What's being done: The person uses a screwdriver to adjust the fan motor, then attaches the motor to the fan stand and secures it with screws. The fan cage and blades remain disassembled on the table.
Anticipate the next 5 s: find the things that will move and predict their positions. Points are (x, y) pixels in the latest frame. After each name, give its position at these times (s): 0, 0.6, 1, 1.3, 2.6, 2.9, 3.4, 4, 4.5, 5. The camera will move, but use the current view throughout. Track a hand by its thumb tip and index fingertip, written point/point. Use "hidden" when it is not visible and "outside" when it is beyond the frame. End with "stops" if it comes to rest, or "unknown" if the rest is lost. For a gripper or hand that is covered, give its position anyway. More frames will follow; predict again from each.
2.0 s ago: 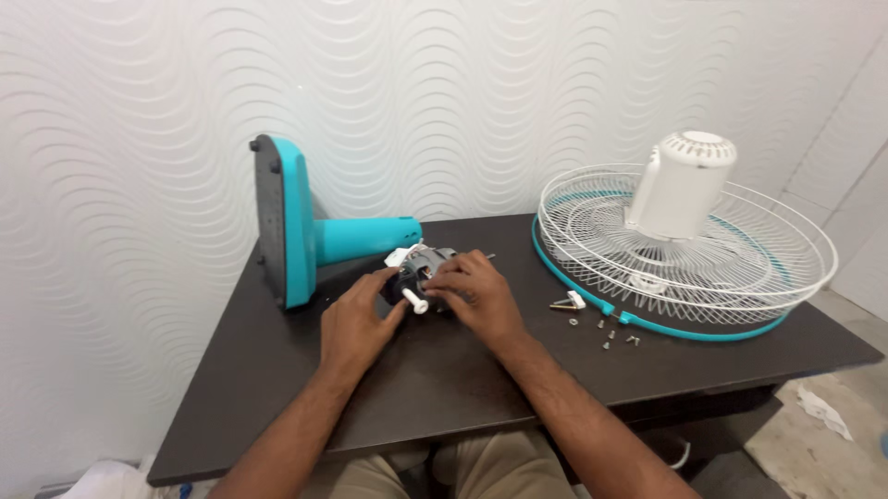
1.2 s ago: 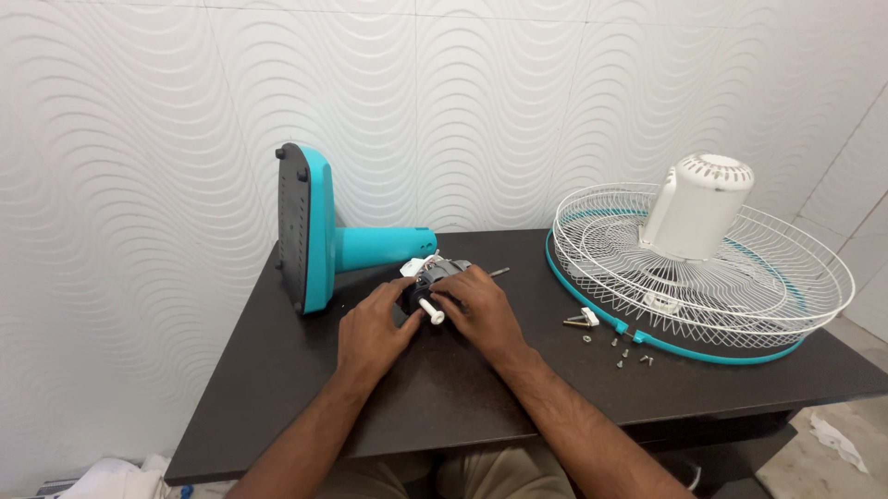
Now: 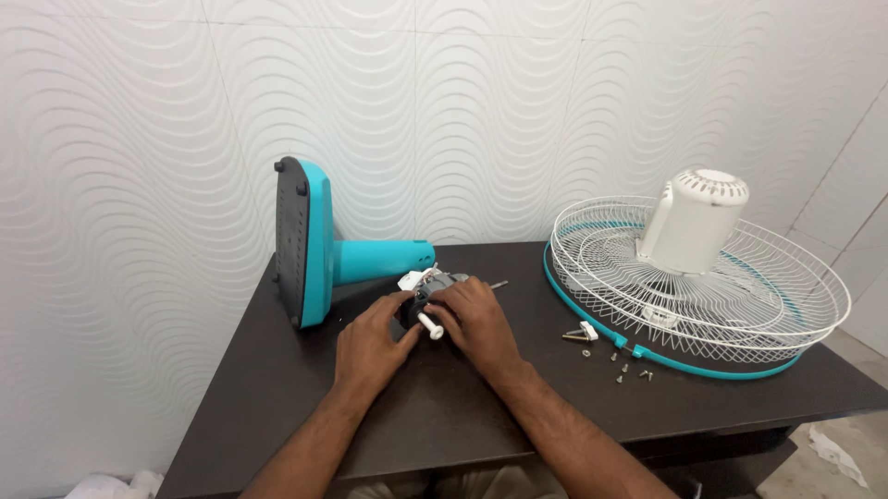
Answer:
green-handled screwdriver: hidden hidden hidden (509, 360) (461, 326) (453, 321) (451, 318) (445, 312) stops
right hand: (429, 312)/(433, 301) (430, 306)/(432, 295) (437, 300)/(439, 288) (495, 318)/(505, 313) (455, 332)/(453, 310) (454, 332)/(449, 307) (450, 325)/(448, 307) (443, 314)/(445, 313) (447, 318)/(454, 312) (448, 320)/(447, 309)

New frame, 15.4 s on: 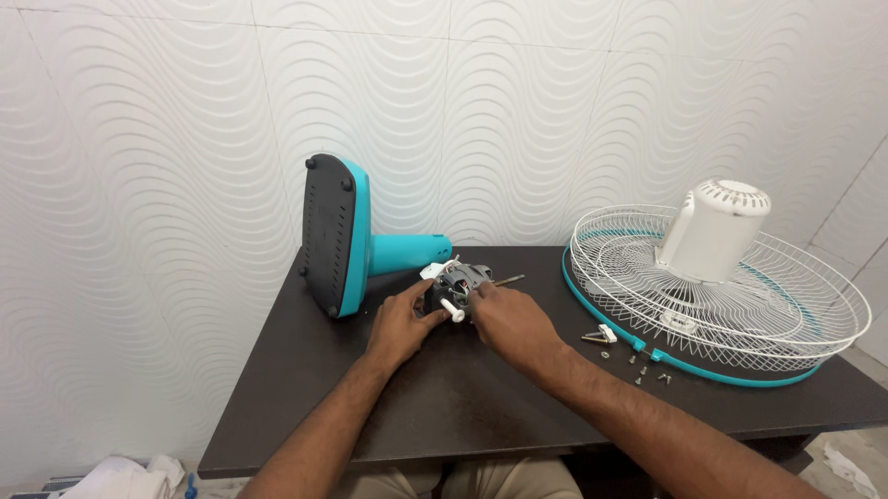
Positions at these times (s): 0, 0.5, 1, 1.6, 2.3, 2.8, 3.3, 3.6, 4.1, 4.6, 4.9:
green-handled screwdriver: (469, 298) (475, 299) (469, 299) (469, 297) (478, 303) (470, 301) (481, 306) (476, 303) (489, 299) (482, 302) (479, 304)
right hand: (480, 313)/(481, 307) (472, 309)/(482, 298) (473, 304)/(475, 306) (485, 316)/(474, 295) (476, 308)/(483, 300) (473, 306)/(474, 307) (475, 311)/(478, 300) (473, 308)/(474, 299) (484, 308)/(488, 290) (484, 312)/(477, 293) (481, 313)/(476, 296)

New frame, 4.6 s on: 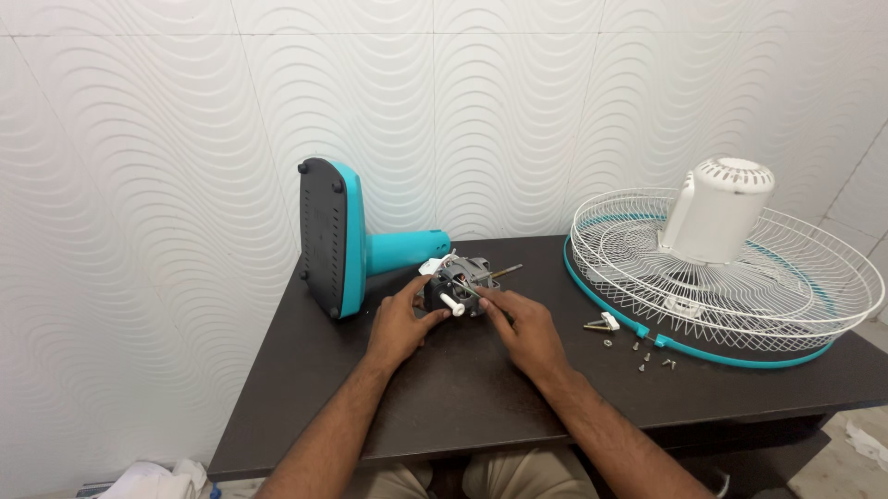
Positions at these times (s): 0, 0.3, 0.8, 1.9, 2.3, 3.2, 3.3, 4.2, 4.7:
right hand: (483, 305)/(476, 287) (481, 306)/(475, 289) (480, 305)/(476, 292) (482, 305)/(478, 294) (480, 303)/(477, 294) (476, 311)/(470, 295) (468, 300)/(460, 287) (471, 290)/(467, 286) (483, 309)/(474, 295)

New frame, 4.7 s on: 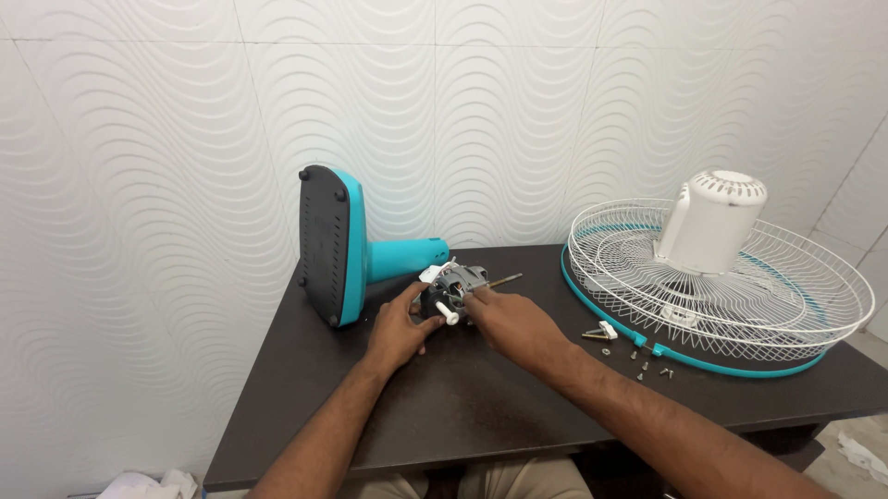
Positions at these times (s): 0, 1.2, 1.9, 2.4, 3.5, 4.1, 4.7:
right hand: (480, 317)/(472, 304) (477, 304)/(474, 292) (468, 317)/(463, 296) (470, 322)/(462, 300) (472, 321)/(468, 306) (470, 311)/(470, 294) (466, 302)/(457, 302)

